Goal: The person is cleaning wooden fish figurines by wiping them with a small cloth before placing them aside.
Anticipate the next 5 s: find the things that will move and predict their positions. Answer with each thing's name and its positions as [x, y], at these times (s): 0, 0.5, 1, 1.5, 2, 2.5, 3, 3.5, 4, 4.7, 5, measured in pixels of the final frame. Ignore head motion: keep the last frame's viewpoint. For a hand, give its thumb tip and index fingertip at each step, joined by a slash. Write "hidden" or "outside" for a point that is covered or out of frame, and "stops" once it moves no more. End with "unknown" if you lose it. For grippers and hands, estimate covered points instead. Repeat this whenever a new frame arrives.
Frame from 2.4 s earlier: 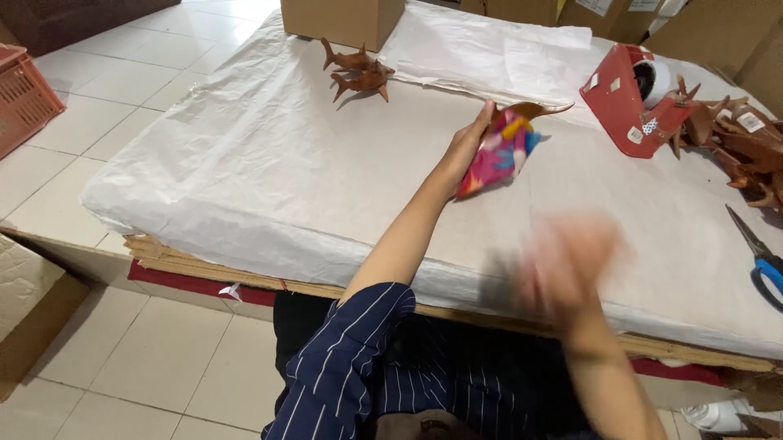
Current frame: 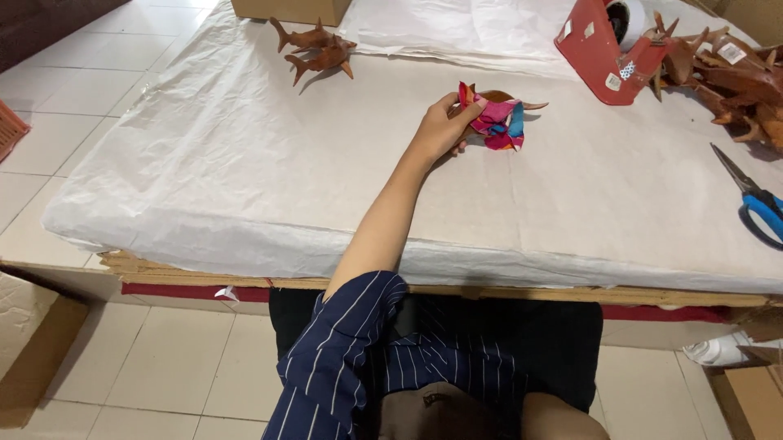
multicolored pink cloth: [495, 120] [498, 120] [495, 121] [494, 121] [481, 105] [540, 82] [501, 130] [483, 97] [471, 93] [525, 100] [506, 105]
wooden dolphin figurine: [489, 103] [493, 103] [493, 104] [492, 104] [461, 126] [476, 116] [474, 122] [466, 120] [464, 123] [472, 85] [451, 82]
left hand: [487, 105]/[479, 106] [489, 105]/[480, 105] [489, 106]/[481, 107] [485, 101]/[481, 104] [476, 97]/[475, 103] [478, 85]/[478, 102] [469, 79]/[479, 110] [461, 81]/[473, 115] [473, 87]/[475, 106] [414, 57]/[460, 66] [464, 77]/[463, 72]

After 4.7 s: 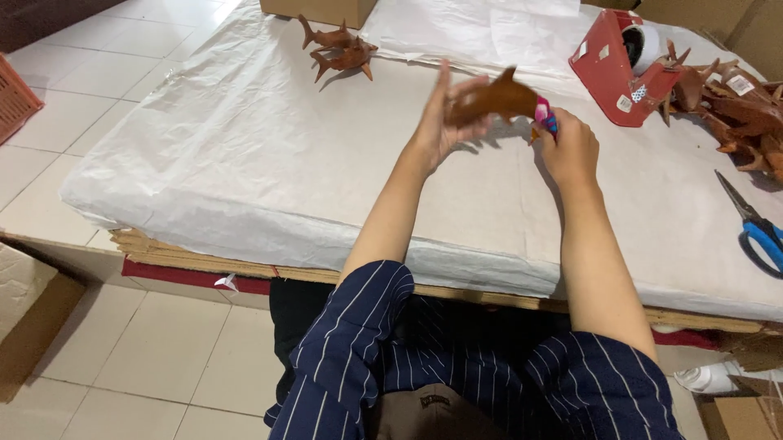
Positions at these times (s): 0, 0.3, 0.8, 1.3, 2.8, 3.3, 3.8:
multicolored pink cloth: [544, 117] [526, 121] [547, 101] [484, 146] [557, 98] [496, 116] [528, 102]
wooden dolphin figurine: [495, 99] [475, 94] [445, 84] [474, 97] [446, 88] [447, 87] [420, 85]
left hand: [445, 67]/[486, 79] [492, 91]/[488, 86] [448, 66]/[447, 69] [463, 77]/[460, 72] [438, 65]/[430, 66] [437, 66]/[440, 67] [402, 64]/[403, 66]
right hand: [541, 127]/[548, 130] [520, 126]/[530, 128] [552, 107]/[550, 101] [503, 121]/[480, 132] [582, 92]/[558, 87] [514, 138]/[498, 122] [525, 111]/[524, 116]

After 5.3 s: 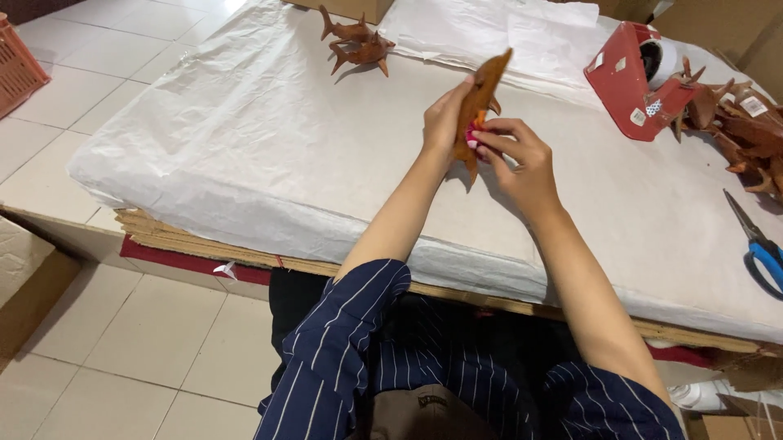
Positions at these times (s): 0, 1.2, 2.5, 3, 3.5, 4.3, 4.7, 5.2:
multicolored pink cloth: [473, 132] [478, 157] [507, 150] [566, 90] [559, 100] [601, 100] [584, 96] [574, 118]
wooden dolphin figurine: [477, 104] [462, 87] [442, 70] [506, 98] [516, 115] [535, 114] [533, 112] [526, 114]
left hand: [486, 76]/[482, 83] [453, 73]/[452, 65] [424, 61]/[427, 56] [502, 85]/[494, 72] [522, 103]/[516, 93] [533, 112]/[528, 95] [538, 114]/[526, 91] [535, 117]/[520, 92]
right hand: [477, 144]/[472, 131] [480, 151]/[473, 144] [507, 126]/[509, 130] [564, 108]/[580, 82] [561, 109]/[566, 89] [619, 106]/[617, 93] [607, 97]/[599, 90] [597, 99]/[589, 99]

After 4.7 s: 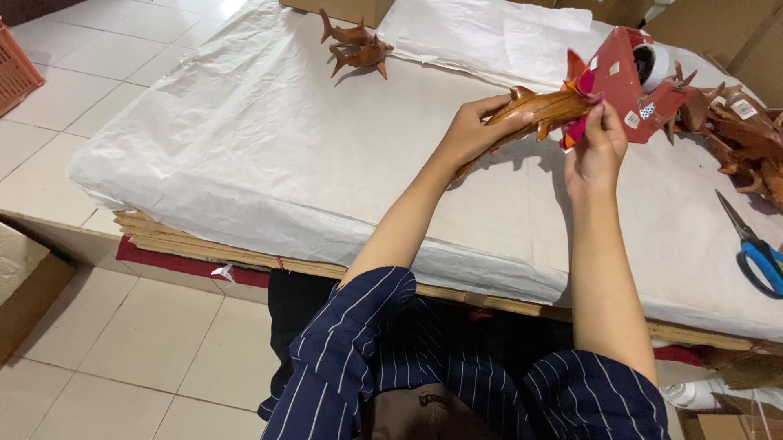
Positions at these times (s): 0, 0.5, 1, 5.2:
multicolored pink cloth: [579, 100] [569, 122] [538, 138] [780, 176]
wooden dolphin figurine: [529, 116] [522, 117] [525, 111] [383, 86]
left hand: [533, 118]/[521, 95] [531, 121]/[516, 96] [539, 131]/[533, 84] unknown
right hand: [601, 101]/[593, 94] [591, 102]/[583, 103] [553, 114]/[534, 116] outside

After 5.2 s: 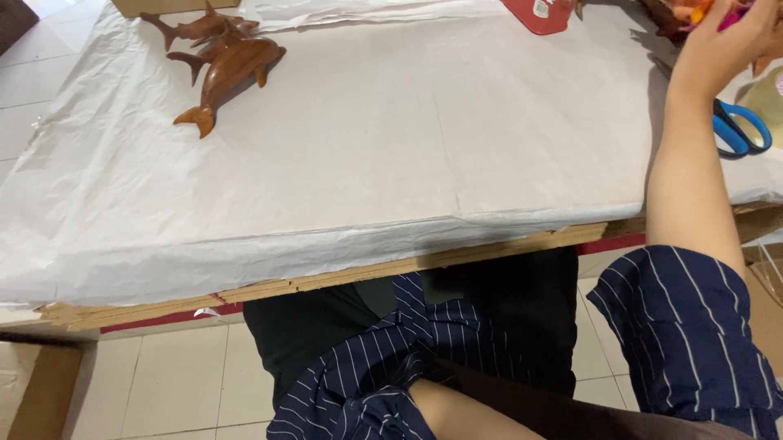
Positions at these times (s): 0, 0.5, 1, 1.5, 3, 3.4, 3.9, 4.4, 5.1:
multicolored pink cloth: [710, 13] outside [454, 33] [456, 78] [449, 84] [447, 86] [441, 88] [446, 79] [471, 27]
wooden whale figurine: hidden outside [404, 16] [409, 68] [401, 75] [397, 78] [394, 78] [397, 75] [403, 87]
right hand: outside outside [448, 8]/outside [449, 57]/[444, 40] [439, 75]/[434, 55] [435, 77]/[430, 56] [434, 74]/[432, 61] [438, 68]/[433, 45] [464, 22]/outside

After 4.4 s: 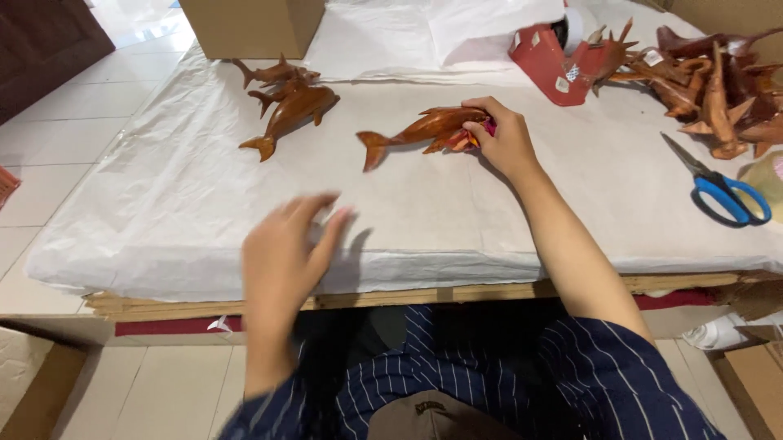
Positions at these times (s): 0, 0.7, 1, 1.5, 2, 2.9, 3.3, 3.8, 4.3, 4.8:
multicolored pink cloth: [472, 134] [497, 95] [427, 118] [415, 131] [461, 120] [470, 123] [487, 99] [447, 123] [446, 119] [448, 116]
wooden whale figurine: [431, 127] [434, 137] [428, 141] [433, 123] [426, 127] [433, 129] [446, 86] [402, 102] [382, 88] [403, 96]
left hand: [349, 211]/[341, 202] [432, 136]/[428, 146] [443, 164]/[432, 134] [405, 146]/[400, 134] [407, 142]/[402, 128] [412, 140]/[409, 121] [397, 93]/[354, 55] [424, 105]/[407, 94] [386, 78]/[366, 72] [397, 84]/[386, 80]
right hand: [466, 125]/[463, 106] [492, 91]/[506, 63] [450, 129]/[437, 99] [413, 137]/[402, 118] [469, 108]/[469, 98] [461, 118]/[470, 113] [481, 98]/[488, 96] [442, 122]/[443, 116] [454, 121]/[447, 112] [450, 106]/[444, 90]

